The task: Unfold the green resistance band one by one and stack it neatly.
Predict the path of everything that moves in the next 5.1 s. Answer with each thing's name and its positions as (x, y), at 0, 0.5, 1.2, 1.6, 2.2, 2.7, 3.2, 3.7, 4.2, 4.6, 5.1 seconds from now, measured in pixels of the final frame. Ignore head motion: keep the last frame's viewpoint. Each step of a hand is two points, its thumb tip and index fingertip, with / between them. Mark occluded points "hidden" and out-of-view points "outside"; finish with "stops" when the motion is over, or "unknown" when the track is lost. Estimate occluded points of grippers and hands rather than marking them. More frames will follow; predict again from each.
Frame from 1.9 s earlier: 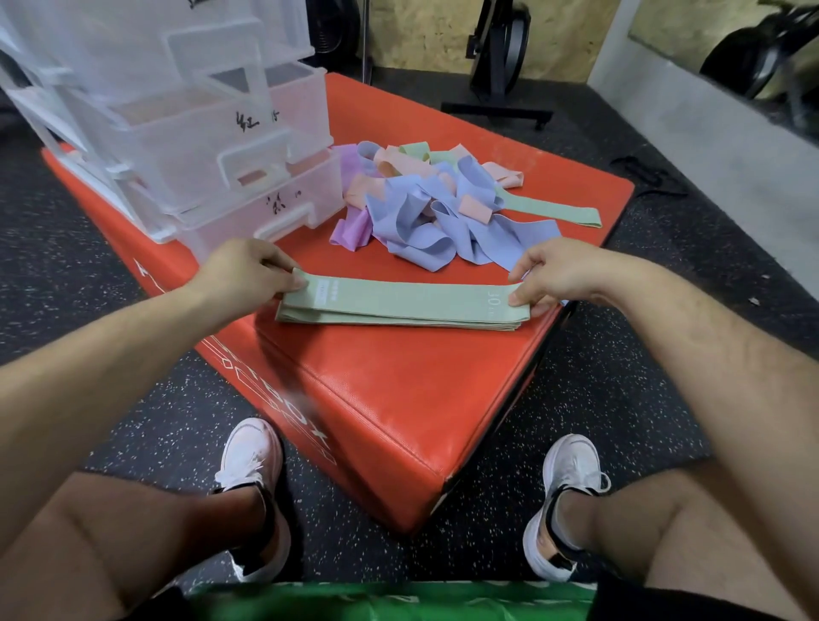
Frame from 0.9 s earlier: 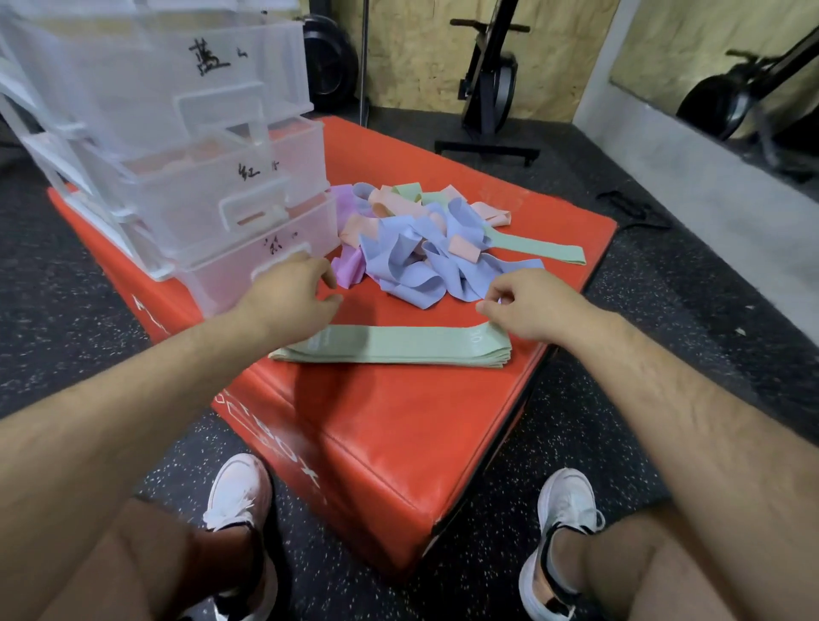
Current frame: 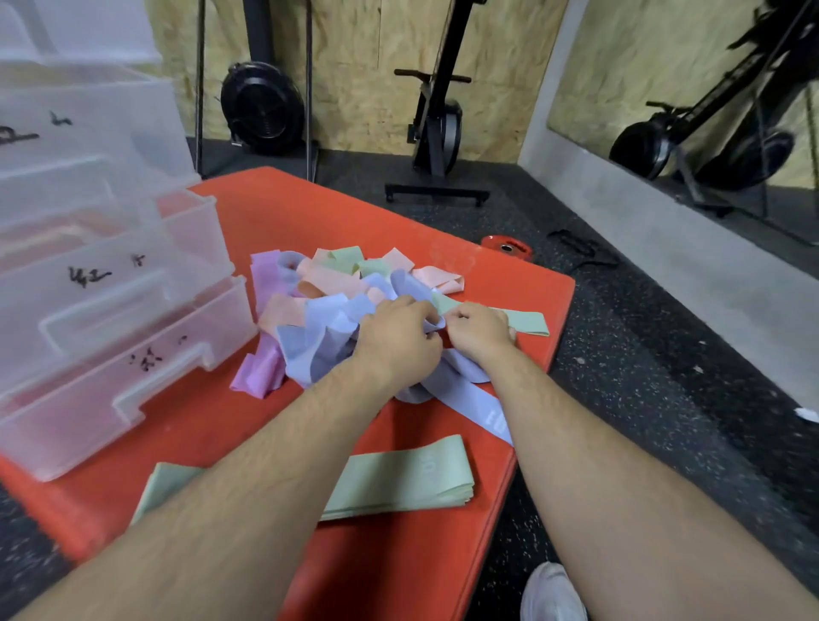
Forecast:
green resistance band: (509, 319) (504, 319) (476, 181) (382, 255) (331, 390) (355, 374) (355, 411) (323, 399) (335, 419) (323, 441) (329, 475)
left hand: (428, 328)/(438, 318) (424, 331)/(434, 320) (418, 276)/(419, 240) (392, 243)/(350, 158) (310, 288)/(308, 279) (319, 273)/(327, 268) (325, 310)/(304, 307) (249, 363)/(227, 364) (201, 402)/(170, 405) (182, 421)/(150, 426) (188, 466)/(167, 467)
right hand: (458, 320)/(451, 333) (461, 316)/(459, 313) (525, 140)/(528, 97) (448, 163)/(453, 100) (369, 311)/(365, 286) (356, 298)/(367, 324) (305, 347)/(303, 338) (357, 417)/(379, 407) (445, 405)/(441, 400) (441, 434)/(446, 424) (456, 459)/(465, 449)

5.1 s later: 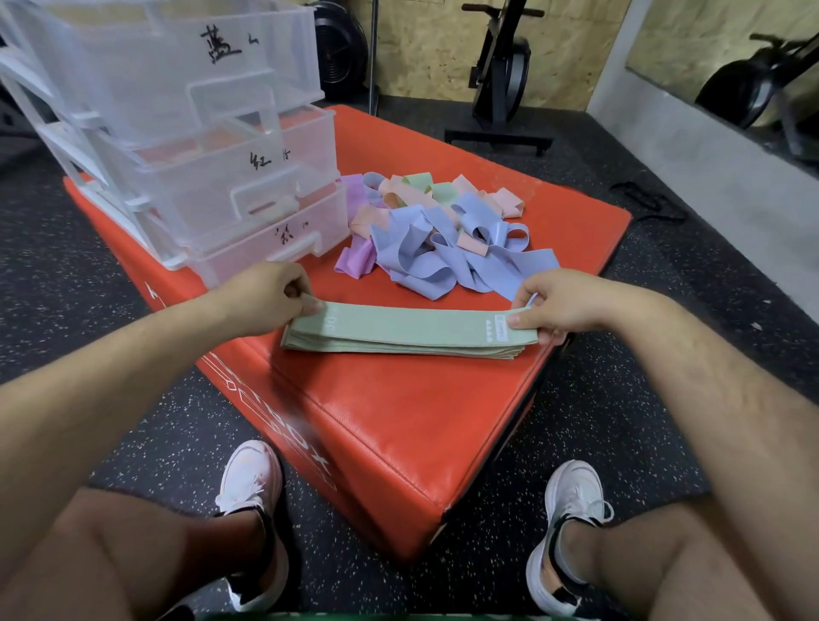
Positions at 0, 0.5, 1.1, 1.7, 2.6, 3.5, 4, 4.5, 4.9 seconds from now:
stack of green resistance bands: (401, 347) (401, 347) (419, 339) (404, 338) stops
green resistance band: (412, 327) (404, 332) (427, 334) (405, 334) stops
green resistance band: (424, 183) (424, 183) (424, 183) (424, 183) (437, 174) (494, 34) (467, 178) (445, 246) (441, 235)
left hand: (317, 307)/(305, 304) (312, 321)/(306, 310) (415, 356)/(423, 320) (430, 297)/(430, 255) (444, 190)/(442, 196) outside (452, 112)/(468, 88) (434, 209)/(451, 184) (427, 181)/(418, 189)
right hand: (510, 323)/(517, 318) (495, 328)/(507, 323) (481, 364)/(465, 321) (446, 280)/(437, 253) (476, 208)/(475, 186) (497, 135)/(507, 94) (478, 174)/(480, 182) (459, 183)/(456, 188) (436, 202)/(448, 160)

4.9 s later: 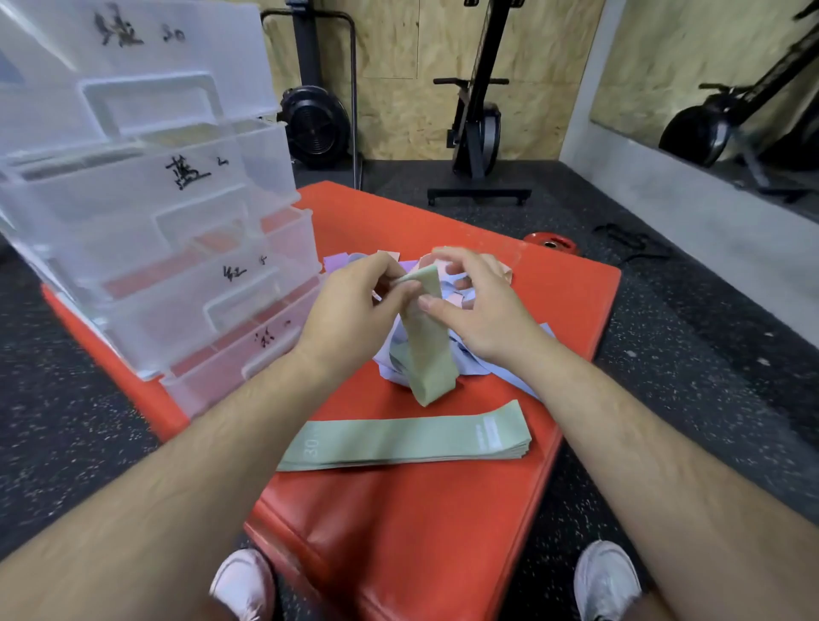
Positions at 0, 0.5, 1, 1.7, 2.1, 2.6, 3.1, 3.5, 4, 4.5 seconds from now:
green resistance band: (429, 338) (424, 357) (393, 339) (391, 370) (407, 389) (407, 424) (401, 438) (395, 437) hidden hidden
left hand: (409, 283)/(400, 291) (403, 294)/(402, 298) (291, 271)/(287, 279) (276, 320)/(271, 334) (292, 371)/(279, 370) (295, 410)/(280, 408) (288, 422)/(281, 422) (345, 413)/(333, 408) (389, 445)/(393, 421) (376, 474)/(384, 443)
right hand: (421, 301)/(429, 257) (405, 334)/(423, 333) (467, 371)/(467, 352) (491, 320)/(473, 344) (516, 363)/(513, 358) (511, 404)/(511, 388) (501, 415)/(505, 409) (449, 408)/(446, 383) (423, 452)/(431, 423) (441, 473)/(440, 439)

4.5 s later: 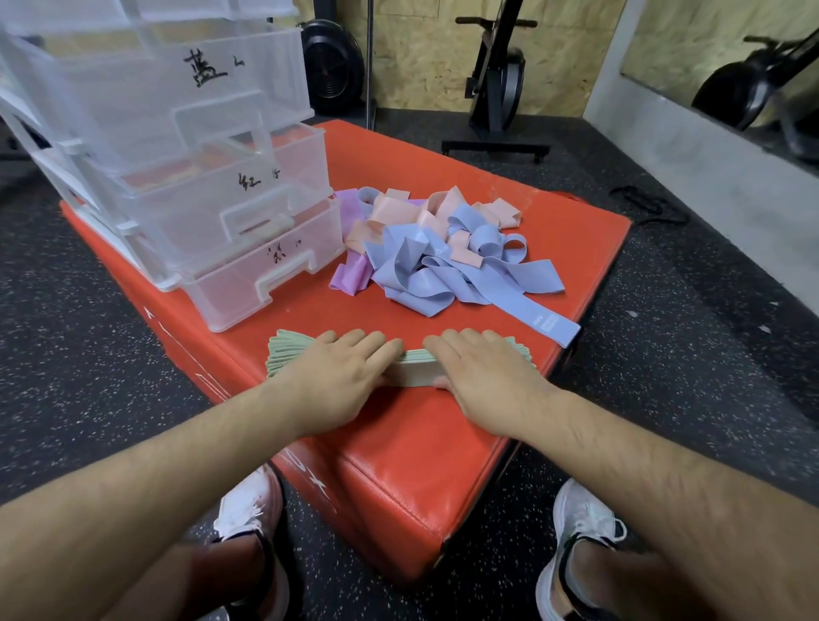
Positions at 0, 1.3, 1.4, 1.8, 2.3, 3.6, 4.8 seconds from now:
stack of green resistance bands: (404, 366) (414, 347) (412, 361) (403, 355) (390, 358) (414, 349) (404, 295)
left hand: (377, 379)/(386, 354) (318, 370)/(317, 357) (321, 376)/(318, 364) (334, 373)/(333, 367) (334, 377)/(336, 359) (325, 357)/(310, 344) (330, 360)/(329, 326)
right hand: (437, 384)/(438, 354) (505, 344)/(507, 332) (499, 360)/(507, 353) (480, 304)/(494, 266) (432, 283)/(441, 284) (500, 360)/(512, 342) (416, 292)/(424, 293)

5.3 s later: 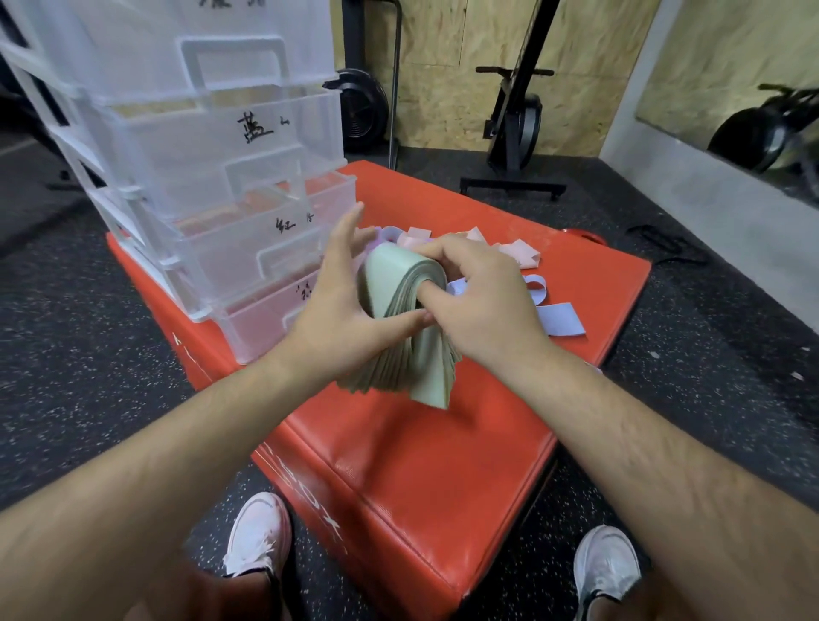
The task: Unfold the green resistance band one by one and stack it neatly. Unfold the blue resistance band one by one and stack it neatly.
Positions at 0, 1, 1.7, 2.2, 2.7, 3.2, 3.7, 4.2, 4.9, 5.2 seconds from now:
stack of green resistance bands: (399, 301) (363, 293) (364, 298) (341, 339) (322, 349) (326, 339) (320, 336) (314, 332) stops
blue resistance band: (519, 337) (519, 337) (519, 337) (519, 337) (519, 337) (519, 337) (519, 337) (519, 337) (555, 336) (539, 307)
left hand: (438, 316)/(370, 217) (396, 306)/(362, 267) (402, 308)/(378, 274) (361, 371)/(333, 310) (326, 377)/(321, 330) (327, 361)/(326, 336) (370, 338)/(361, 320) (443, 326)/(450, 310) (505, 342)/(508, 330) (530, 334)/(529, 295)
right hand: (430, 287)/(411, 264) (387, 276)/(367, 247) (386, 270)/(369, 240) (379, 319)/(370, 292) (353, 338)/(338, 310) (337, 349)/(336, 327) (381, 332)/(371, 301) (502, 348)/(488, 344) (540, 349)/(549, 354) (522, 288)/(520, 287)

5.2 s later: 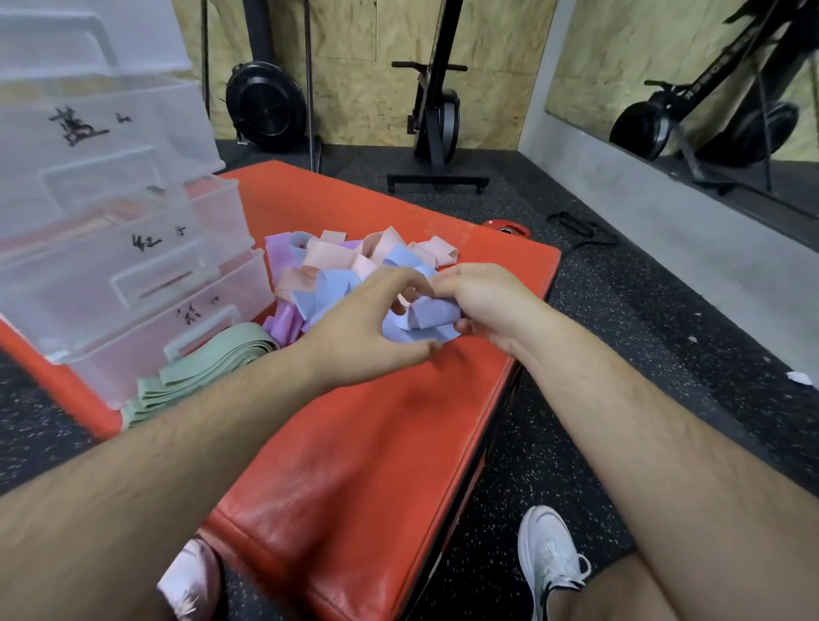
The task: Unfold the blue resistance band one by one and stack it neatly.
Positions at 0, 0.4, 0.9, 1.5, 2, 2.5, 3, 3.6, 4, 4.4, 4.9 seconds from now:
blue resistance band: (429, 315) (363, 311) (316, 329) (312, 338) (348, 360) (364, 414) (373, 412) stops
blue resistance band: (446, 325) (446, 325) (446, 325) (446, 325) (446, 325) (446, 325) (446, 325) (431, 337) (429, 313) (421, 286) (411, 285)
left hand: (433, 340)/(429, 300) (374, 313)/(370, 294) (314, 328)/(324, 311) (276, 305)/(290, 297) (240, 347)/(245, 326) (247, 403)/(260, 398) (252, 410)/(271, 407) (371, 348)/(370, 343) (390, 323)/(396, 303) (405, 288)/(389, 249) (400, 270)/(392, 282)
right hand: (425, 291)/(425, 289) (401, 307)/(391, 301) (354, 308)/(347, 309) (355, 339)/(374, 338) (467, 354)/(466, 349) (471, 388)/(467, 383) (469, 393)/(462, 395) (452, 357)/(449, 356) (467, 290)/(448, 287) (448, 240)/(437, 207) (444, 250)/(444, 217)

